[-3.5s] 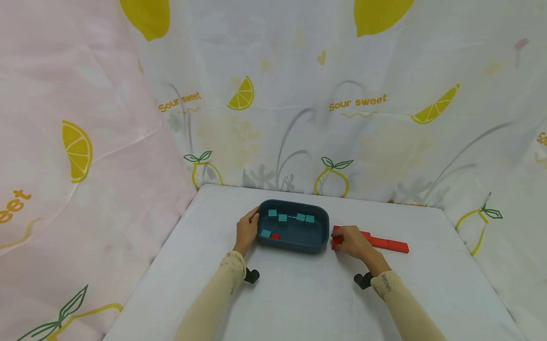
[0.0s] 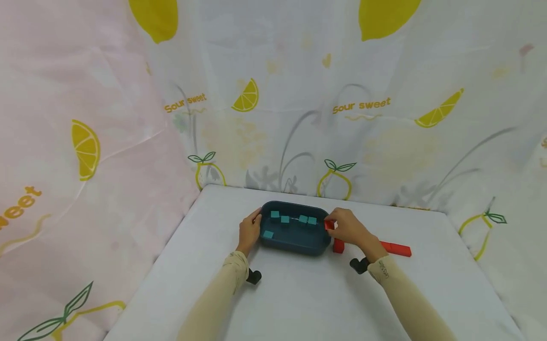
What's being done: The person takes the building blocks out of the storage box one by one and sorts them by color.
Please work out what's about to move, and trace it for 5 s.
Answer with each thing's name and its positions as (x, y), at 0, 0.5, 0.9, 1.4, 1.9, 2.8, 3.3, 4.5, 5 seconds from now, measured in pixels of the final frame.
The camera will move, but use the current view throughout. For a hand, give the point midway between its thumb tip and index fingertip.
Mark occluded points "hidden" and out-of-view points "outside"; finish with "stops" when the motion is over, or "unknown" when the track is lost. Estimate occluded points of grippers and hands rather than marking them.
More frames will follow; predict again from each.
red cube block: (329, 224) (352, 238) (350, 246) (349, 249) (349, 249) hidden hidden (347, 251) (347, 251)
teal cube block: (312, 221) (312, 221) (312, 221) (312, 221) (312, 221) (312, 221) (311, 221) (332, 225) (339, 248)
right hand: (322, 227) (343, 239) (342, 247) (342, 249) (340, 247) (304, 220) (306, 223) (324, 227) (332, 250)

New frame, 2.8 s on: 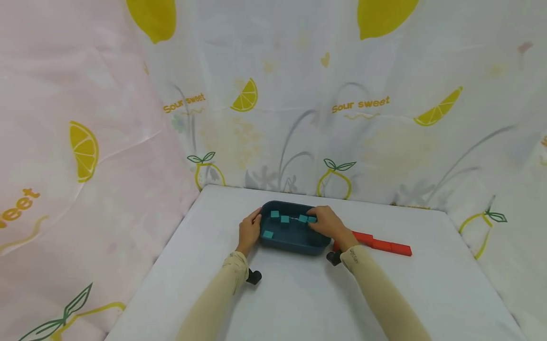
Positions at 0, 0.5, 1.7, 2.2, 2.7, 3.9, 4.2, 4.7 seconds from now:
teal cube block: (312, 220) (310, 221) (332, 225) (339, 248) (336, 262) (336, 268) stops
right hand: (303, 220) (305, 222) (323, 226) (332, 249) (328, 263) (320, 235) (307, 221) (296, 214)

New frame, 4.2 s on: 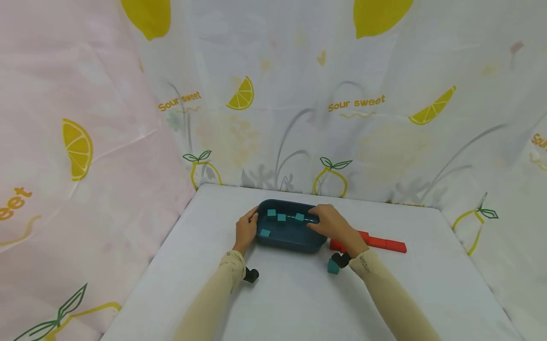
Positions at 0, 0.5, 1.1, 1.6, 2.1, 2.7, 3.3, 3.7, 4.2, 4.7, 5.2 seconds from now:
teal cube block: (299, 217) (299, 217) (298, 216) (298, 215) (301, 205) (328, 220) (343, 251) (347, 257) (344, 265) stops
right hand: (303, 220) (293, 213) (296, 219) (295, 219) (299, 209) (323, 221) (337, 252) (340, 258) (339, 266) (338, 267) (323, 236)

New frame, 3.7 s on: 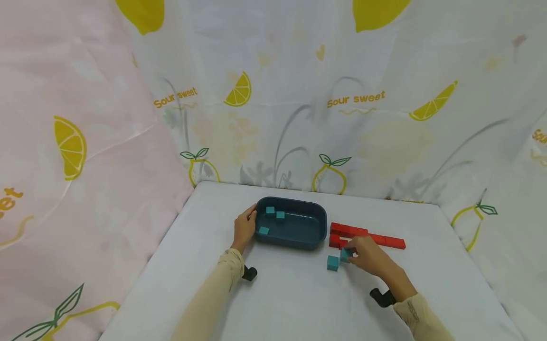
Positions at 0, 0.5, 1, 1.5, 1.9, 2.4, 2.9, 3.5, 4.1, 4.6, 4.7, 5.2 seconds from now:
teal cube block: (346, 255) (344, 263) stops
teal cube block: (280, 215) (280, 215) (280, 215) (280, 215) (280, 215) (280, 215) (278, 214) (280, 213) (283, 202) (305, 205) (311, 210) (349, 239)
right hand: (339, 256) (339, 263) (337, 265) (322, 234) (293, 211) (276, 210) (274, 217) (275, 217) (280, 205) (299, 209) (306, 211) (343, 241)

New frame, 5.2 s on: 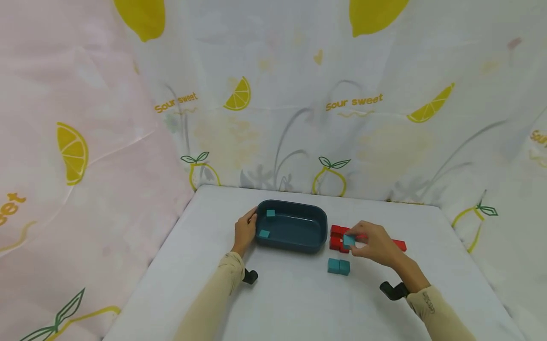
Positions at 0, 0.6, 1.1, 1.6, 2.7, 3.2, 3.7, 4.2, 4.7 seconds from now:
teal cube block: (349, 242) (356, 269) stops
right hand: (343, 243) (351, 270) (349, 270) (345, 264) (269, 205) (266, 211) (266, 216) stops

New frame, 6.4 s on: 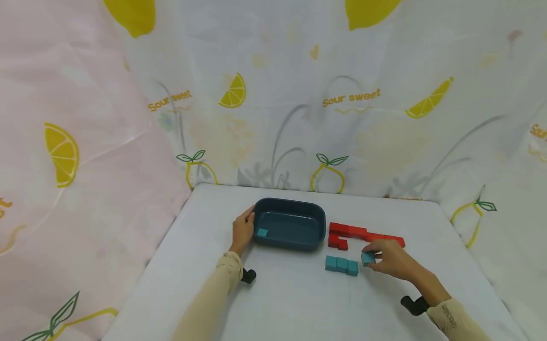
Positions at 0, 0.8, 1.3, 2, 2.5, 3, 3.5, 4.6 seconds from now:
teal cube block: (368, 259) (364, 269) (363, 270) hidden hidden hidden hidden (361, 271)
teal cube block: (262, 232) (262, 232) (262, 232) (262, 232) (262, 232) (261, 232) (262, 231) (332, 227)
right hand: (360, 260) (356, 270) (353, 267) (295, 230) (262, 229) (258, 233) (256, 233) (327, 227)

